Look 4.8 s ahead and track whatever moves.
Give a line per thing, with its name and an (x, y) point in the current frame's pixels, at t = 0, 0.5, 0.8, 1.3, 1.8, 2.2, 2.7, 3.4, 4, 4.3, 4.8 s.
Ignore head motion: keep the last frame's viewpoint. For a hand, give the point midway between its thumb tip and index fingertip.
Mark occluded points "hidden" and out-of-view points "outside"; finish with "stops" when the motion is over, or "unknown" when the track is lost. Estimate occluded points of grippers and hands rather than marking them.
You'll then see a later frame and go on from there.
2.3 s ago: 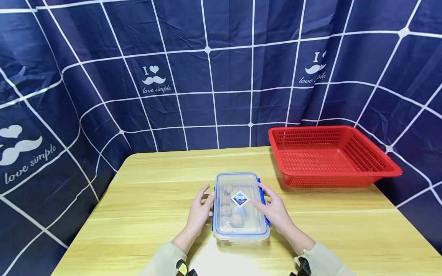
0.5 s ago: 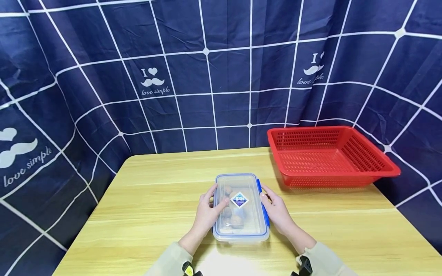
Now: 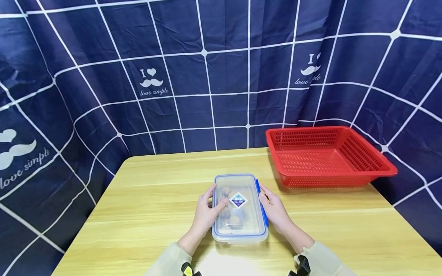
clear plastic lid with blue seal: (238, 205) (238, 205) (238, 205) (238, 205) (238, 205) (238, 204) (237, 204) (238, 201) (239, 195) (239, 188) (237, 176)
left hand: (227, 194) (227, 193) (227, 192) (225, 192) (221, 194) (222, 198) (222, 198) (222, 195) (222, 189) (221, 183) (218, 175)
right hand: (267, 189) (271, 190) (272, 190) (272, 190) (268, 192) (265, 196) (265, 197) (266, 193) (268, 183) (268, 177) (270, 167)

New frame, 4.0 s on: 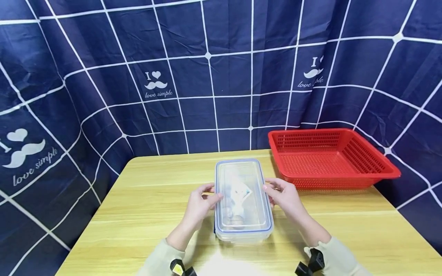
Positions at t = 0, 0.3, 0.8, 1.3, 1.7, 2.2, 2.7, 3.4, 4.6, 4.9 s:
clear plastic lid with blue seal: (242, 196) (242, 189) (240, 177) (243, 172) (244, 182) (245, 192) (245, 192) (240, 193) (206, 198) (196, 199)
left hand: (225, 190) (224, 184) (221, 176) (220, 179) (218, 184) (223, 194) (220, 186) (216, 183) (189, 189) (179, 188)
right hand: (270, 185) (271, 178) (272, 168) (271, 172) (274, 174) (271, 177) (270, 181) (267, 183) (236, 188) (226, 191)

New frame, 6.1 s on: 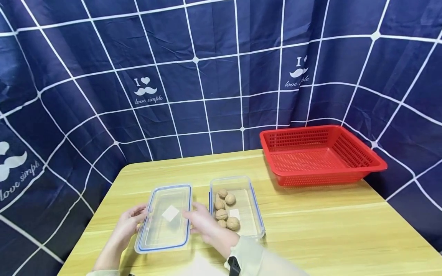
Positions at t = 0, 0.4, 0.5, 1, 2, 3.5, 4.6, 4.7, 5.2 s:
left hand: (154, 209) (151, 210) (151, 210) (150, 211) (149, 209) (176, 190) (208, 195) (210, 196) (215, 200)
right hand: (193, 210) (188, 216) (186, 218) (190, 215) (188, 208) (220, 186) (241, 184) (240, 185) (238, 190)

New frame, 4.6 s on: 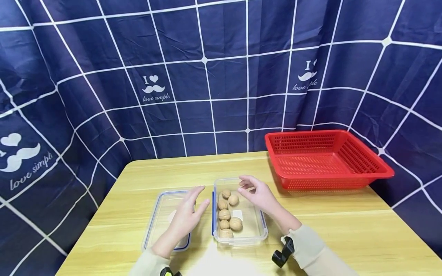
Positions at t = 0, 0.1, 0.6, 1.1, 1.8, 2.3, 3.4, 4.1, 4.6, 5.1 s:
walnut: (233, 200) (233, 200) (233, 200) (233, 200) (233, 200) (233, 202) (234, 194) (238, 188) (246, 183) (260, 177)
left hand: (213, 194) (214, 195) (219, 200) (223, 202) stops
right hand: (245, 185) (245, 186) (242, 190) (240, 194) (239, 200) (239, 205) (239, 198) (244, 191) (252, 186) (266, 180)

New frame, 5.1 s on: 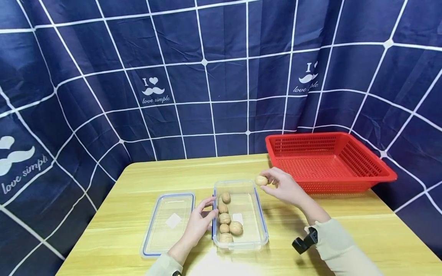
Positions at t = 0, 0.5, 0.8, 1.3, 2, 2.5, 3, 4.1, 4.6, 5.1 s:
walnut: (261, 180) (279, 172) (289, 167) (303, 162) (304, 165) (279, 163) stops
right hand: (267, 183) (287, 174) (299, 171) (310, 165) (312, 166) (313, 165) (308, 163) (287, 167) (277, 176) (266, 189)

